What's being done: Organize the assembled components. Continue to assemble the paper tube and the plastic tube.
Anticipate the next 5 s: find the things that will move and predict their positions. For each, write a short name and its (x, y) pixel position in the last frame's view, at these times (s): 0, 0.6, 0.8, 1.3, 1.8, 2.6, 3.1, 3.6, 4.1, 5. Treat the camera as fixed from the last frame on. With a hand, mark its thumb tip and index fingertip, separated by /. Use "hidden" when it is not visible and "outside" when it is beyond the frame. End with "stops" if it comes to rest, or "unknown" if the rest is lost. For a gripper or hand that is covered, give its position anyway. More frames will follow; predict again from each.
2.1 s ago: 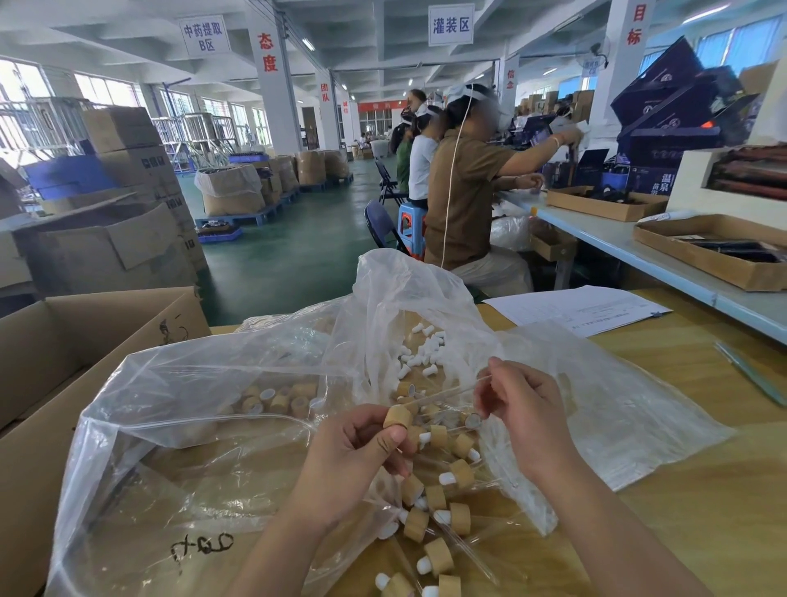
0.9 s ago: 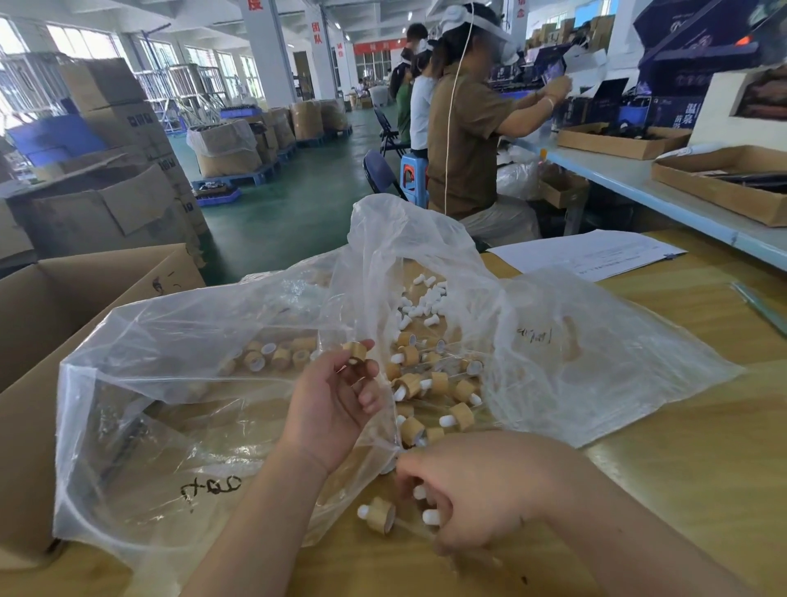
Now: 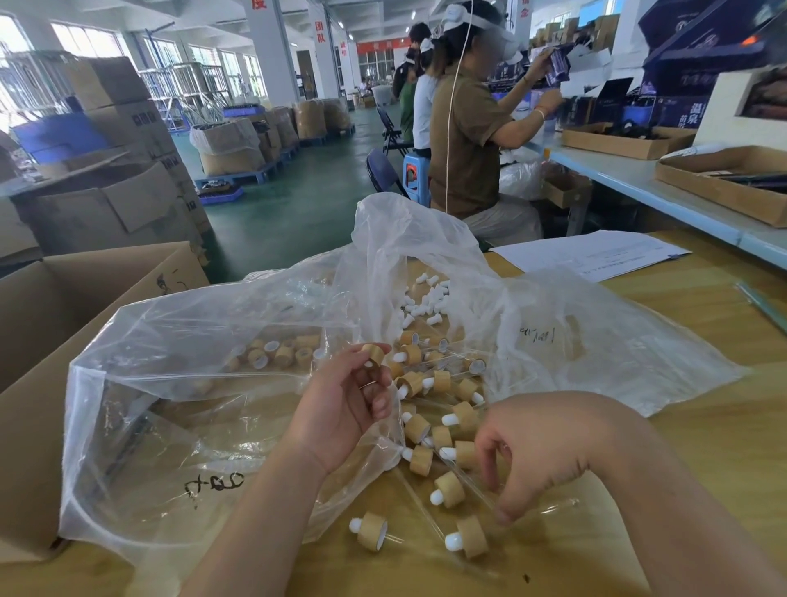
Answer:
tan cylindrical dropper cap: (373, 354) (384, 353) (381, 357) (384, 364) (388, 367) (380, 374) (385, 362) (383, 356) (383, 353) (381, 359)
clear dropper tube: hidden hidden hidden (496, 419) (448, 376) (431, 381) (431, 356) (430, 352) (433, 347) (425, 361)
white rubber dropper bulb: hidden hidden hidden (391, 362) (395, 366) (381, 371) (390, 362) (381, 358) (370, 354) (387, 361)
left hand: (373, 356)/(392, 353) (386, 355)/(408, 347) (380, 355)/(409, 349) (379, 366)/(398, 358) (381, 364)/(412, 363) (379, 355)/(403, 369) (384, 353)/(402, 354) (374, 349)/(402, 335) (381, 367)/(398, 342) (366, 341)/(383, 357)
right hand: (488, 521)/(484, 493) (409, 448)/(427, 444) (414, 386)/(409, 408) (494, 301)/(474, 329) (469, 312)/(488, 351) (452, 330)/(453, 346) (432, 350)/(436, 360) (438, 341)/(443, 359) (447, 338)/(439, 350) (425, 355)/(424, 361)

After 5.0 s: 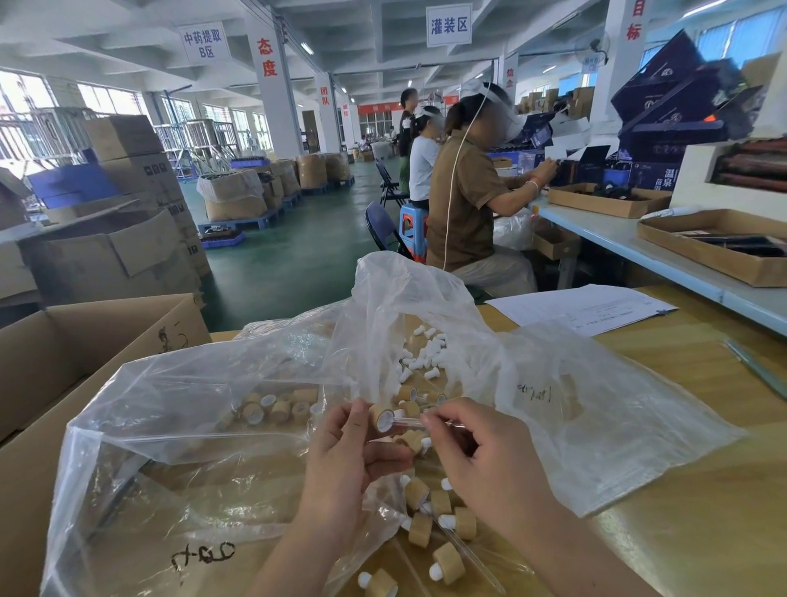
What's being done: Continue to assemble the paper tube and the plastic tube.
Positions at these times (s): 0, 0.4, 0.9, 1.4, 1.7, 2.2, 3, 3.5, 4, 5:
tan cylindrical dropper cap: (380, 418) (378, 423) (381, 419) (381, 420) (383, 420) (387, 422) (381, 417) (359, 442) (357, 438) (354, 430)
left hand: (365, 400)/(381, 416) (376, 409)/(388, 424) (374, 406)/(389, 418) (374, 408)/(387, 416) (377, 412)/(389, 415) (380, 414)/(392, 419) (372, 409)/(393, 413) (359, 408)/(371, 430) (370, 406)/(367, 456) (344, 409)/(379, 406)
right hand: (425, 417)/(423, 423) (422, 419)/(422, 428) (421, 419)/(425, 429) (423, 422)/(424, 432) (418, 433)/(426, 436) (414, 433)/(429, 447) (426, 417)/(426, 427) (434, 404)/(437, 418) (431, 413)/(436, 427) (438, 410)/(438, 417)

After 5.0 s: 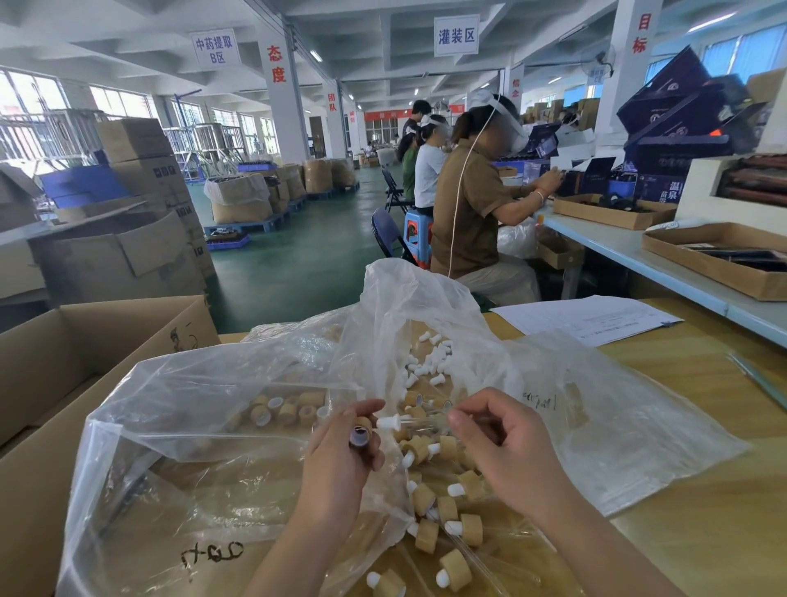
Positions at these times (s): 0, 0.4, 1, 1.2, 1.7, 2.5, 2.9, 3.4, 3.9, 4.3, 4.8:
tan cylindrical dropper cap: (360, 433) (386, 419) (376, 411) (375, 414) (373, 406) (277, 410) (374, 420) (475, 488) (510, 514) stops
clear dropper tube: (433, 420) (429, 426) (419, 426) (417, 427) (407, 427) (302, 434) (358, 459) (411, 478) (468, 499) (468, 499) hidden
white rubber dropper bulb: (389, 422) (390, 422) (362, 408) (361, 405) (360, 397) (372, 405) (379, 409) (490, 488) (526, 518) (526, 518) hidden
left hand: (352, 413)/(387, 410) (370, 416)/(390, 402) (372, 410)/(375, 394) (372, 410)/(376, 407) (382, 412)/(379, 403) (286, 397)/(297, 405) (388, 424)/(404, 425) (455, 496)/(486, 460) (288, 450)/(290, 448) (287, 450)/(265, 420) (312, 435)/(303, 408)
right hand: (446, 415)/(446, 422) (433, 425)/(432, 430) (428, 435)/(417, 423) (427, 434)/(424, 429) (431, 431)/(454, 478) (498, 374)/(490, 391) (562, 373)/(556, 373) (549, 414)/(543, 429) (536, 413)/(539, 424) (531, 418)/(533, 414) (508, 369)/(501, 356)

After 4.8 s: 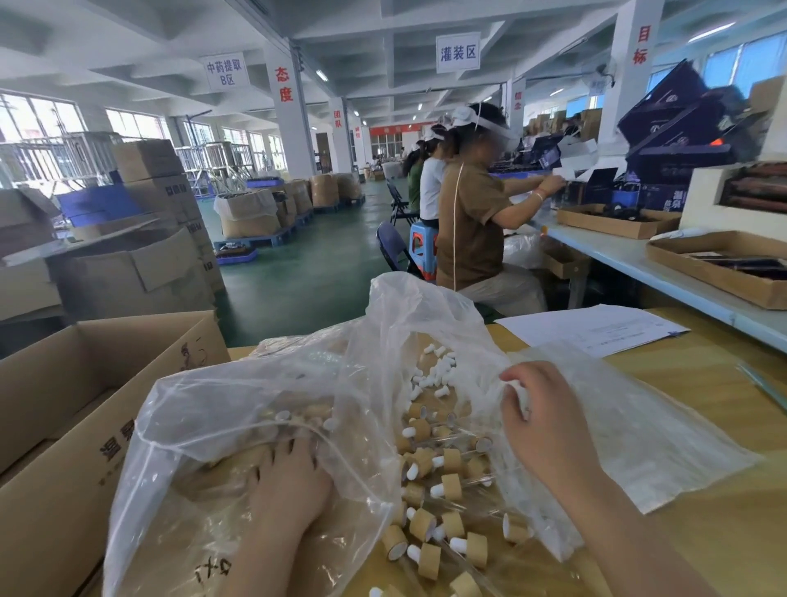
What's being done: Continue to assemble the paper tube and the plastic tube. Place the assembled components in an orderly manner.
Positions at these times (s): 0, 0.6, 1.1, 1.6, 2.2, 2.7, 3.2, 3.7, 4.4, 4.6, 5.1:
tan cylindrical dropper cap: hidden hidden hidden hidden (295, 446) (400, 453) (414, 453) (424, 459) stops
white rubber dropper bulb: hidden hidden hidden (481, 394) (481, 412) (432, 437) (429, 441) (435, 437) (430, 442) hidden hidden
left hand: (316, 450)/(307, 423) (341, 450)/(333, 424) (327, 448)/(328, 444) (321, 458)/(331, 447) (314, 412)/(323, 414) (420, 461)/(414, 424) (414, 467)/(427, 429) (425, 477)/(433, 443) (428, 477)/(438, 443) (425, 473)/(439, 439) (428, 476)/(435, 446)
right hand: (508, 383)/(501, 370) (439, 384)/(434, 363) (428, 369)/(432, 370) (468, 397)/(465, 404) (466, 413)/(471, 412) (429, 439)/(422, 428) (427, 439)/(422, 431) (432, 431)/(428, 426) (430, 436)/(418, 439) (430, 437)/(420, 451) (431, 438)/(419, 445)

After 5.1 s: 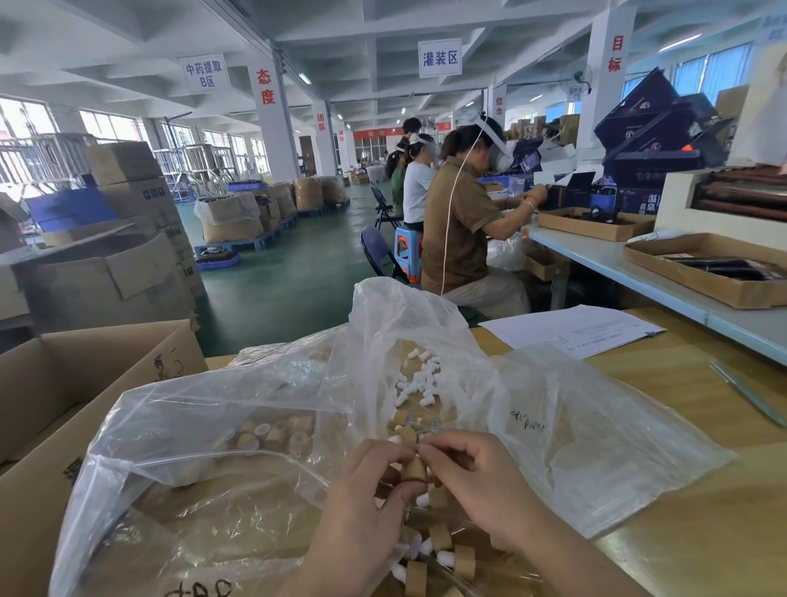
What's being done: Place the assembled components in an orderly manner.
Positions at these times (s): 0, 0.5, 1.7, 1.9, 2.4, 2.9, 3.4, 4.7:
tan cylindrical dropper cap: (413, 469) (416, 473) (414, 483) (417, 484) (419, 486) (419, 488) (418, 485) (408, 459)
left hand: (415, 484)/(421, 454) (424, 487)/(439, 454) (424, 500)/(413, 490) (435, 501)/(413, 489) (436, 505)/(419, 494) (437, 506)/(423, 487) (431, 503)/(425, 481) (398, 478)/(407, 447)
right hand: (417, 445)/(405, 453) (415, 451)/(404, 466) (560, 420)/(568, 403) (540, 429)/(544, 407) (548, 435)/(527, 423) (529, 434)/(541, 450) (609, 355)/(603, 366) (425, 455)/(414, 448)

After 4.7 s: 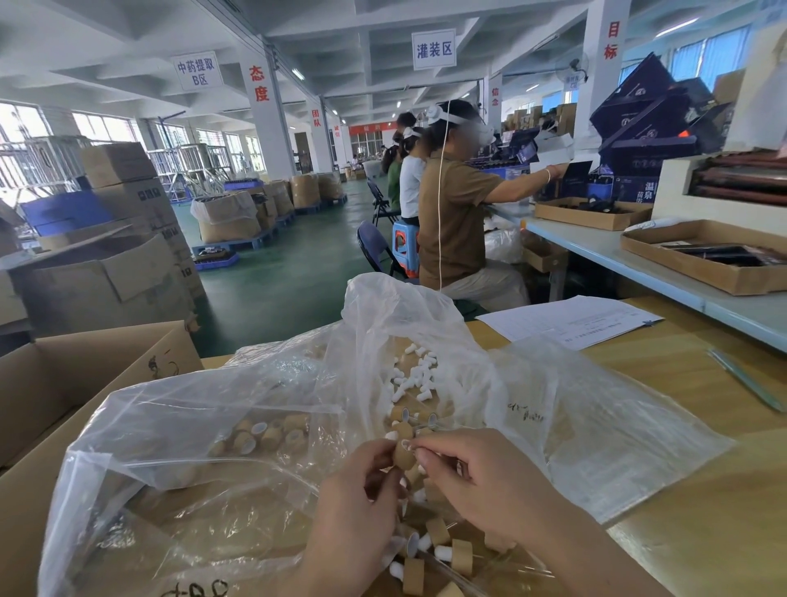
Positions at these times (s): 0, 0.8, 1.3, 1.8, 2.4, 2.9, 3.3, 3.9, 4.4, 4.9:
tan cylindrical dropper cap: (405, 454) (404, 455) (409, 467) (401, 466) (404, 462) (397, 466) (385, 460) (399, 458) (408, 468) (389, 480)
white rubber dropper bulb: hidden hidden hidden hidden hidden (418, 468) (404, 468) (384, 451) hidden hidden
clear dropper tube: hidden (426, 454) (432, 468) (416, 471) (421, 470) (426, 469) (419, 473) (417, 468) (428, 480) (419, 476)
left hand: (394, 474)/(402, 442) (387, 467)/(408, 446) (387, 470)/(416, 456) (369, 475)/(408, 462) (379, 461)/(409, 445) (403, 463)/(407, 445) (393, 461)/(398, 443) (422, 469)/(413, 457) (396, 449)/(403, 464) (367, 443)/(359, 490)
right hand: (419, 450)/(409, 444) (419, 453)/(428, 473) (421, 464)/(458, 496) (408, 468)/(422, 489) (408, 467)/(422, 507) (414, 471)/(431, 511) (420, 468)/(430, 509) (407, 479)/(405, 492) (413, 489)/(429, 499) (404, 480)/(424, 481)

